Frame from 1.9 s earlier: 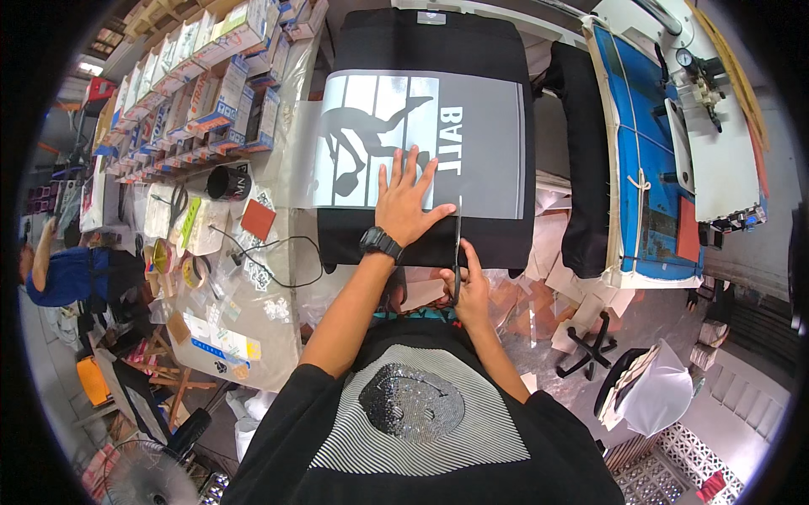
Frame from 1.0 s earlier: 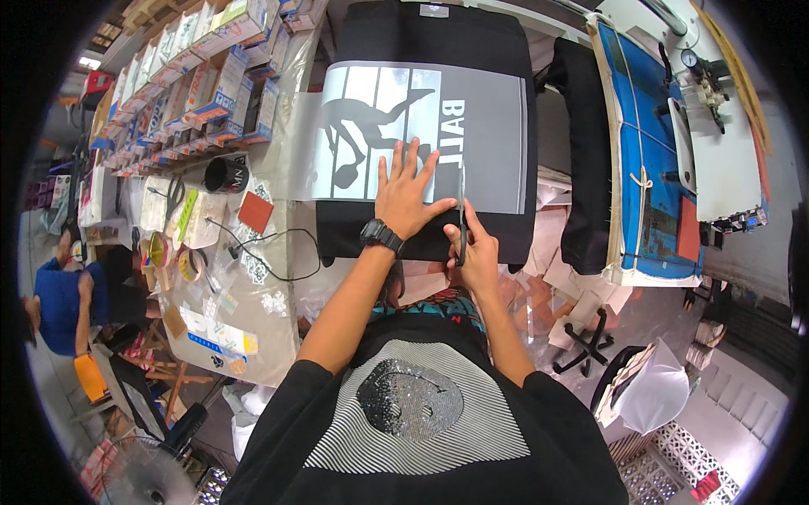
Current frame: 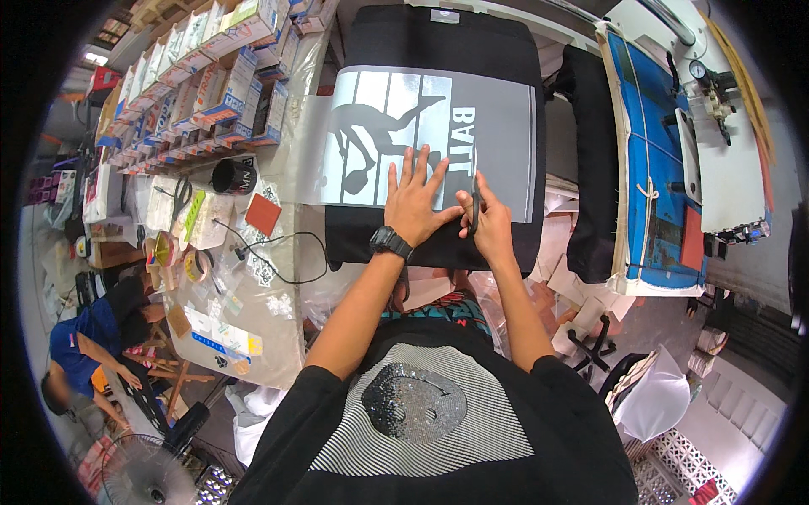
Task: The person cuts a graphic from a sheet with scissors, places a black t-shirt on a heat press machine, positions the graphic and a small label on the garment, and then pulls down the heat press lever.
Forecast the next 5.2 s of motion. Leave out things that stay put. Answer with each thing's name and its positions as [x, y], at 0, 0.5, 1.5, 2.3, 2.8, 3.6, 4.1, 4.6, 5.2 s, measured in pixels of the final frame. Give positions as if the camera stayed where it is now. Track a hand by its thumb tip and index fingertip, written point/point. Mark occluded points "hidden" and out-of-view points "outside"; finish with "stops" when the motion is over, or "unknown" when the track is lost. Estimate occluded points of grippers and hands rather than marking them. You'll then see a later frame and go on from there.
pickleball graphic transfer sheet: [411, 140] [406, 138] [397, 134] [412, 105] stops
black-handled scissors: [475, 198] [478, 184] [506, 169] [472, 269] [469, 259] [467, 258] [469, 251] [472, 240] [475, 212]
left hand: [460, 208]/[447, 159] [460, 209]/[447, 160] [453, 212]/[447, 181] [451, 197]/[436, 153] unknown
right hand: [458, 193]/[473, 175] [460, 171]/[475, 157] [506, 199]/[517, 170] [461, 283]/[459, 275] [453, 275]/[456, 266] [450, 273]/[455, 266] [448, 268]/[472, 238] [454, 248]/[473, 222] [460, 211]/[474, 191]

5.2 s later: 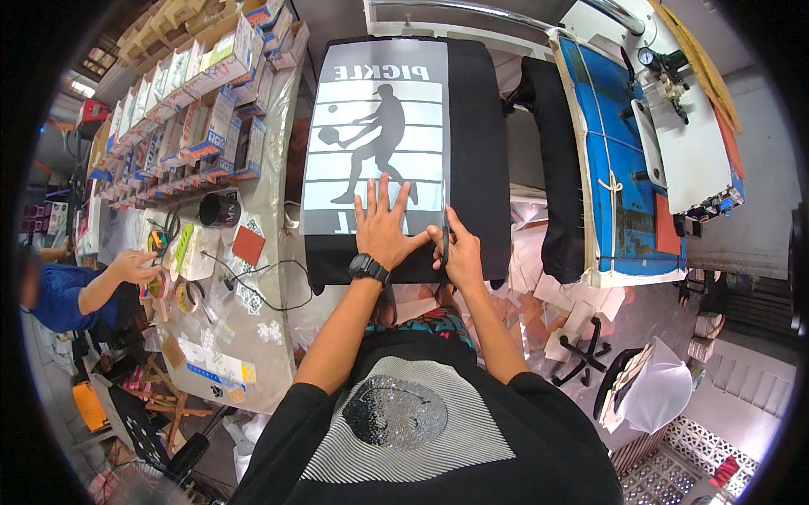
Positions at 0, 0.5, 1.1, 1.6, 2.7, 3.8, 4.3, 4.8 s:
pickleball graphic transfer sheet: [378, 134] [378, 133] [379, 132] [380, 131] [379, 134] [383, 153] [386, 161] [390, 169]
black-handled scissors: [445, 227] [444, 200] [446, 175] [446, 154] [444, 72] [444, 282] [439, 267] [439, 266]
right hand: [429, 228]/[443, 208] [428, 200]/[441, 184] [428, 168]/[443, 158] [428, 145]/[440, 138] [430, 62]/[442, 64] [432, 302]/[436, 293] [427, 285]/[428, 278] [425, 284]/[429, 278]

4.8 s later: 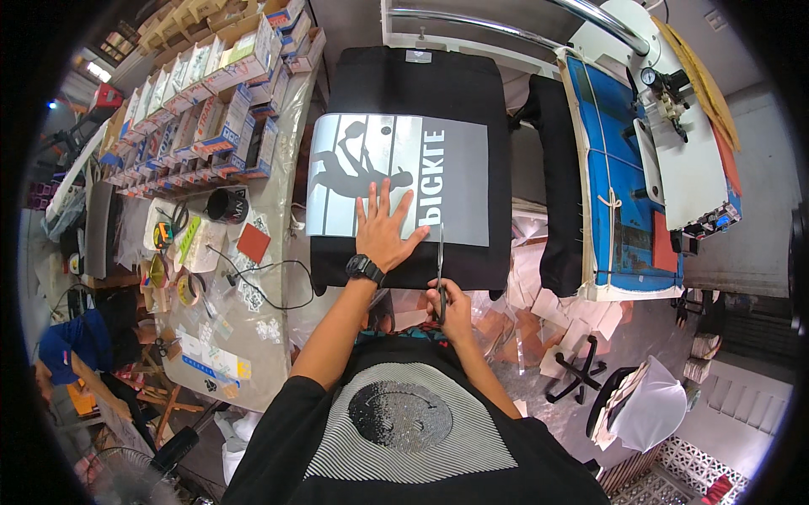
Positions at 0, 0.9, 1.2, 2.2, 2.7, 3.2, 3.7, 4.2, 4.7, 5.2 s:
pickleball graphic transfer sheet: [397, 177] [397, 177] [396, 177] [392, 177] [389, 176] [388, 176] [383, 177] [376, 174] [391, 143] [388, 150]
black-handled scissors: [440, 274] [438, 278] [439, 267] [441, 242] [445, 229] [446, 213] [447, 185] [449, 183] [451, 290] [442, 281]
right hand: [426, 290]/[429, 286] [420, 295]/[429, 282] [421, 283]/[443, 253] [426, 243]/[443, 222] [429, 228]/[446, 209] [430, 209]/[445, 190] [430, 176]/[445, 161] [456, 209]/[469, 178] [436, 308]/[440, 299] [428, 296]/[430, 289]

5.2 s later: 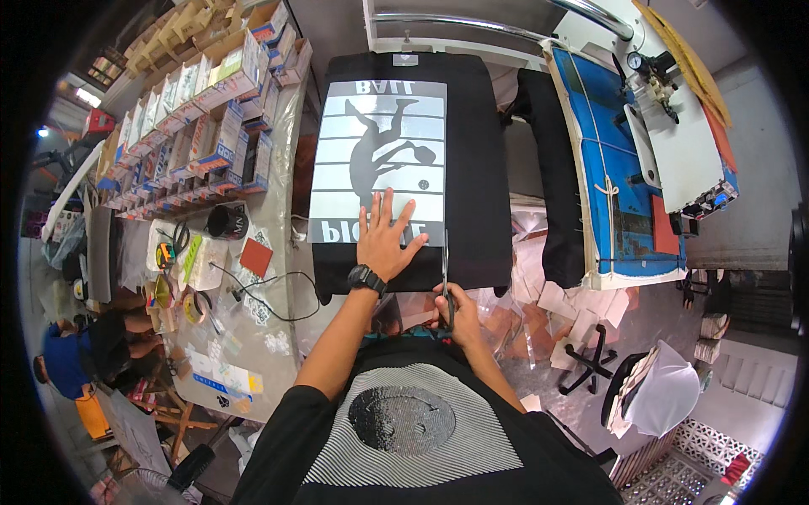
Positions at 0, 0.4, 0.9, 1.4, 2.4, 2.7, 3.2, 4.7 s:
black-handled scissors: [446, 282] [442, 281] [443, 281] [444, 281] [445, 259] [446, 252] [447, 236] [450, 190]
right hand: [433, 297]/[435, 291] [428, 294]/[432, 289] [428, 294]/[432, 290] [426, 293]/[443, 271] [429, 263]/[445, 241] [431, 252]/[444, 232] [430, 234]/[445, 214] [433, 178]/[443, 167]

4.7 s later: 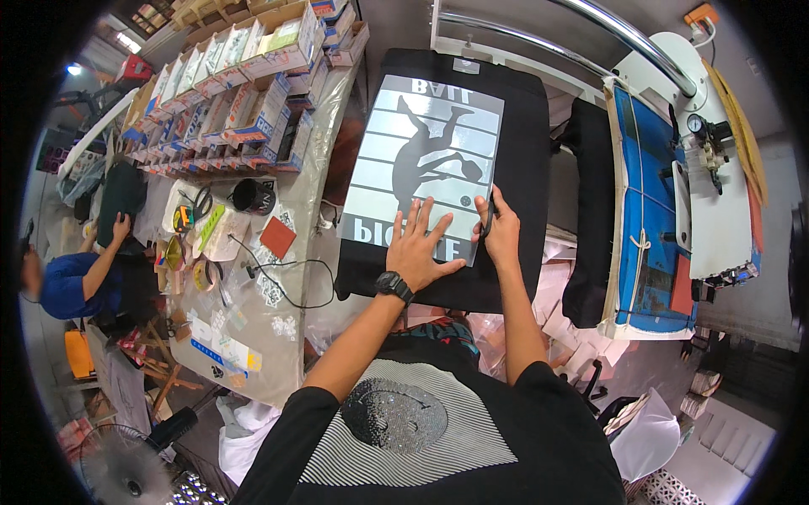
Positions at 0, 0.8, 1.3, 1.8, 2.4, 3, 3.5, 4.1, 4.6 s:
pickleball graphic transfer sheet: [423, 168] [425, 164] [425, 164] [424, 163] [418, 170] [393, 174] [417, 171] [414, 282] [466, 212]
black-handled scissors: [489, 211] [493, 178] [495, 162] [519, 99] [507, 230] [348, 293] [233, 312] [246, 325] [246, 325]
left hand: [460, 263]/[449, 214] [460, 265]/[449, 217] [459, 265]/[448, 217] [462, 264]/[450, 216] [471, 252]/[456, 208] [377, 291]/[380, 275] [261, 325]/[237, 321] [331, 332]/[303, 226] [421, 206]/[416, 194]
right hand: [475, 196]/[486, 185] [479, 166]/[489, 159] [482, 149]/[492, 146] [501, 107]/[517, 96] [512, 252]/[519, 219] [371, 303]/[366, 289] [449, 278]/[460, 241] [526, 302]/[519, 290] [570, 187]/[536, 188]

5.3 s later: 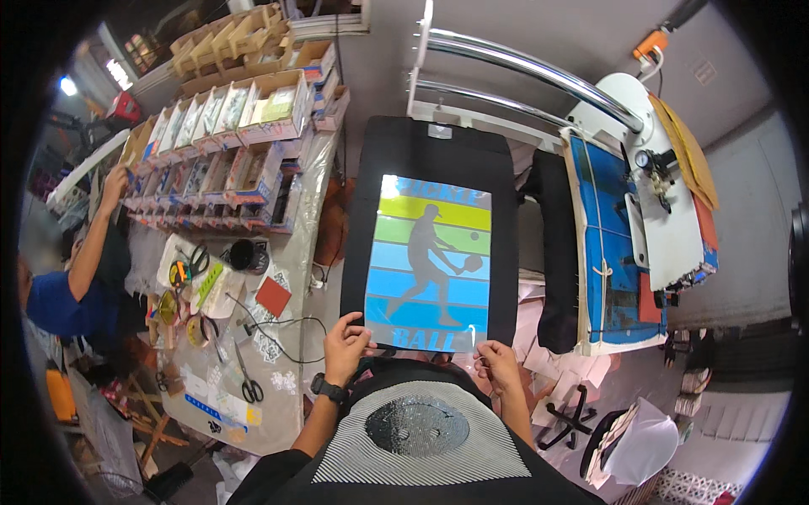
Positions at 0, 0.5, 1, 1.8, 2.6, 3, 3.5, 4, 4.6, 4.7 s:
pickleball graphic transfer sheet: [429, 263] [426, 234] stops
left hand: [369, 331]/[361, 312] [365, 300]/[364, 293] [368, 301]/[366, 294] [374, 286]/[375, 271] [376, 286]/[377, 271] [375, 287]/[376, 271] [375, 287]/[374, 271] [338, 273]/[338, 264] [305, 313]/[316, 311] [307, 322]/[319, 321]
right hand: [480, 342]/[476, 347] [478, 305]/[478, 313] [485, 311]/[492, 311] [475, 293]/[483, 277] [478, 293]/[484, 276] [477, 292]/[484, 276] [478, 294]/[484, 277] [509, 283]/[511, 274] [525, 322]/[515, 320] [522, 327]/[511, 326]

